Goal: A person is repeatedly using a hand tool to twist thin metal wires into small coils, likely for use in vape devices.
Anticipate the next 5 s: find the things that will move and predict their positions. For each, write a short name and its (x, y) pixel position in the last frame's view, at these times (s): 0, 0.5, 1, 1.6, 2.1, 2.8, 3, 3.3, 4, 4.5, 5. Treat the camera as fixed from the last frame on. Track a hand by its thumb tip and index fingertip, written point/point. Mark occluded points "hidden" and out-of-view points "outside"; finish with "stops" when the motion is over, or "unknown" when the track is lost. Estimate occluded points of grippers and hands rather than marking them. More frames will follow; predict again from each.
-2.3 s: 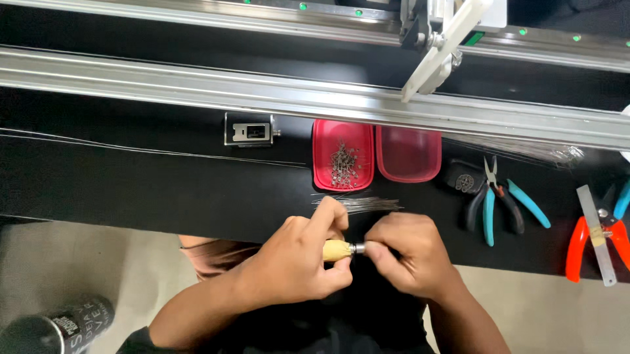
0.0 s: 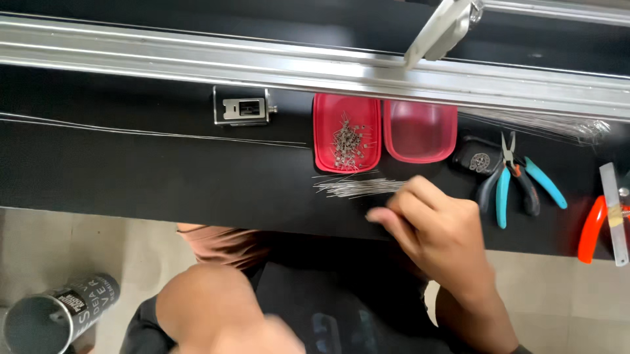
yellow-handled coiling tool with metal rod: hidden hidden hidden (338, 232) (344, 239) (333, 233) (339, 239) (345, 241) (342, 240) (342, 232) (312, 190)
wooden winding tool with metal cap: hidden hidden hidden (408, 225) (398, 220) (384, 229) (374, 235) (380, 232) (375, 230) (375, 227) (425, 196)
short thin metal wire: hidden hidden hidden (372, 212) (366, 211) (351, 232) (360, 250) (365, 261) (359, 232) (361, 234) (334, 175)
right hand: (376, 215)/(396, 214) (380, 184)/(378, 187) (384, 183)/(381, 184) (372, 214)/(370, 221) (366, 212)/(366, 221) (383, 240)/(384, 226) (384, 229)/(368, 215) (389, 229)/(390, 237) (380, 230)/(371, 224) (382, 217)/(381, 234) (411, 200)/(406, 199)

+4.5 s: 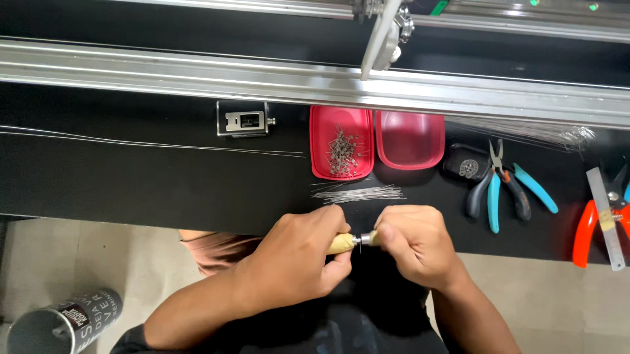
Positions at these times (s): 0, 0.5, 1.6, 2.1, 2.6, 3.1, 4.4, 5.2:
yellow-handled coiling tool with metal rod: (341, 243) (310, 202) (303, 232) (319, 236) (322, 241) (327, 246) (323, 248) (334, 252)
wooden winding tool with metal cap: (373, 238) (423, 206) hidden (425, 232) (409, 232) (395, 233) (385, 246) (369, 251)
short thin metal wire: (359, 245) (332, 186) hidden hidden hidden hidden hidden hidden
short thin metal wire: hidden hidden hidden (409, 204) (387, 209) (366, 213) (342, 248) (351, 233)
left hand: (343, 252)/(339, 240) (321, 205)/(331, 188) (315, 239)/(309, 223) (328, 248)/(325, 234) (332, 253)/(328, 240) (339, 263)/(336, 240) (333, 260)/(338, 245) (342, 263)/(348, 242)
right hand: (380, 228)/(380, 244) (409, 210)/(404, 209) (373, 194)/(373, 193) (397, 205)/(393, 211) (378, 196)/(380, 196) (359, 230)/(360, 236) (375, 254)/(379, 247) (369, 251)/(373, 247)

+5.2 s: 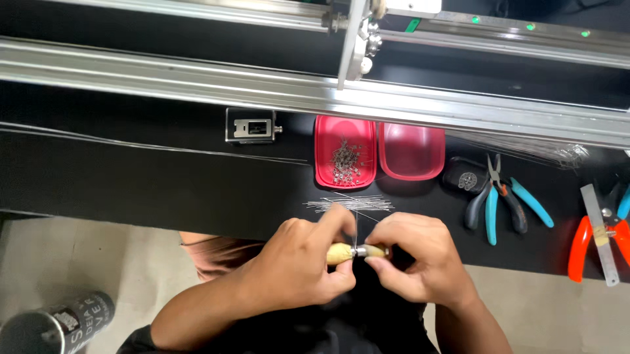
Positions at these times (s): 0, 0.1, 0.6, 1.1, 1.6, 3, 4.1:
yellow-handled coiling tool with metal rod: (339, 253) (344, 255) (347, 248) (347, 242) (327, 212) (304, 241) (291, 256)
wooden winding tool with metal cap: (373, 252) (375, 250) (379, 245) (380, 238) (444, 215) hidden (354, 241)
short thin metal wire: (355, 234) (363, 267) (363, 245) (365, 244) hidden hidden hidden
left hand: (346, 263)/(352, 242) (346, 264)/(356, 241) (354, 259)/(360, 241) (347, 249)/(346, 236) (328, 221)/(347, 203) (319, 252)/(313, 236) (305, 268)/(295, 248)
right hand: (373, 251)/(376, 248) (386, 242)/(378, 254) (377, 253)/(380, 237) (386, 233)/(387, 245) (436, 217)/(426, 215) (371, 206)/(373, 205) (309, 239)/(313, 243)

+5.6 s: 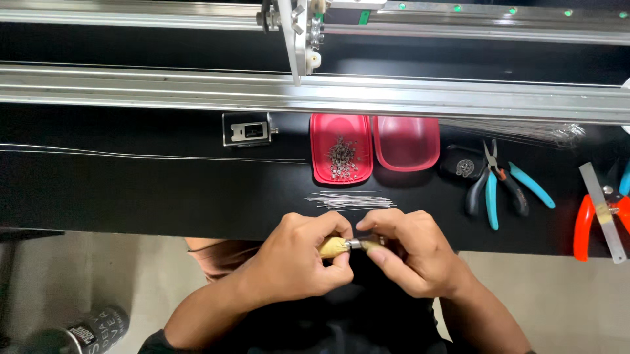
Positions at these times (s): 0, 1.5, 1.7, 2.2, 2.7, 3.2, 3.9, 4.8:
yellow-handled coiling tool with metal rod: (333, 247) (339, 250) (337, 243) (325, 225) (318, 196) (324, 222) (338, 242) (327, 245)
wooden winding tool with metal cap: (367, 244) (371, 239) (371, 236) (417, 203) (418, 211) (419, 221) (405, 234) (393, 212)
short thin metal wire: hidden hidden hidden hidden hidden hidden (370, 212) (344, 243)
left hand: (342, 257)/(347, 242) (342, 256)/(346, 249) (342, 249)/(339, 240) (338, 232)/(340, 206) (332, 198)/(351, 171) (338, 232)/(334, 213) (351, 258)/(346, 237) (336, 255)/(340, 241)
right hand: (373, 245)/(362, 228) (382, 236)/(375, 241) (373, 234)/(375, 236) (406, 215)/(401, 198) (370, 202)/(365, 196) (400, 192)/(396, 193) (365, 226)/(365, 232) (387, 226)/(378, 210)

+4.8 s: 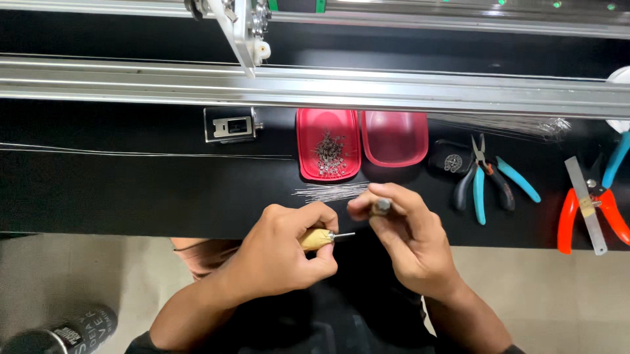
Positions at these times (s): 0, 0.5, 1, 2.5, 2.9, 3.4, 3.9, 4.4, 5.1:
yellow-handled coiling tool with metal rod: (316, 239) (328, 245) (328, 243) (307, 216) (289, 196) (307, 230) (326, 243) (333, 241) (315, 242)
wooden winding tool with metal cap: (381, 206) (361, 241) (361, 238) (403, 203) (396, 210) (387, 219) (379, 228) (377, 231) (373, 238)
short thin metal wire: (333, 237) (349, 275) (347, 243) (326, 206) hidden hidden hidden hidden hidden
short thin metal wire: hidden hidden hidden hidden hidden hidden (345, 234) (349, 234) (332, 241)
left hand: (325, 249)/(329, 235) (334, 254)/(341, 240) (336, 254)/(344, 234) (315, 223)/(325, 194) (301, 203)/(304, 150) (321, 240)/(319, 222) (339, 254)/(335, 229) (340, 248)/(341, 225) (324, 254)/(328, 241)
right hand: (375, 220)/(367, 205) (365, 240)/(349, 223) (362, 244)/(364, 235) (393, 211)/(382, 205) (357, 190)/(353, 191) (372, 191)/(368, 195) (345, 234)/(348, 238) (347, 221)/(356, 230) (364, 247)/(370, 244)

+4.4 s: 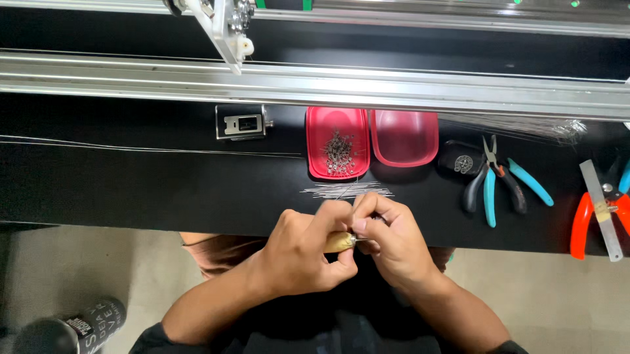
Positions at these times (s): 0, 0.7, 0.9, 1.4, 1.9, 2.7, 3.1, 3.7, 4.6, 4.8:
yellow-handled coiling tool with metal rod: (338, 241) (320, 241) (323, 244) (329, 243) (335, 244) (337, 249) (339, 244) (302, 185) (294, 219) (316, 234)
wooden winding tool with metal cap: (382, 232) (378, 238) (374, 237) (362, 241) (367, 239) (369, 240) (366, 236) hidden hidden (438, 225)
short thin metal wire: (354, 234) (337, 241) (340, 242) (346, 243) (349, 239) (355, 253) (350, 239) (326, 172) hidden hidden
left hand: (345, 248)/(346, 225) (329, 253)/(332, 240) (331, 255)/(335, 242) (338, 255)/(341, 242) (342, 255)/(345, 238) (340, 257)/(345, 243) (338, 246)/(335, 239) (319, 183)/(329, 166) (315, 229)/(313, 186) (330, 242)/(325, 229)
right hand: (352, 221)/(361, 230) (369, 248)/(375, 244) (366, 249)/(367, 235) (363, 244)/(357, 230) (365, 246)/(365, 225) (378, 240)/(373, 239) (372, 233)/(375, 242) (363, 199)/(357, 190) (383, 189)/(377, 190) (407, 207)/(402, 208)

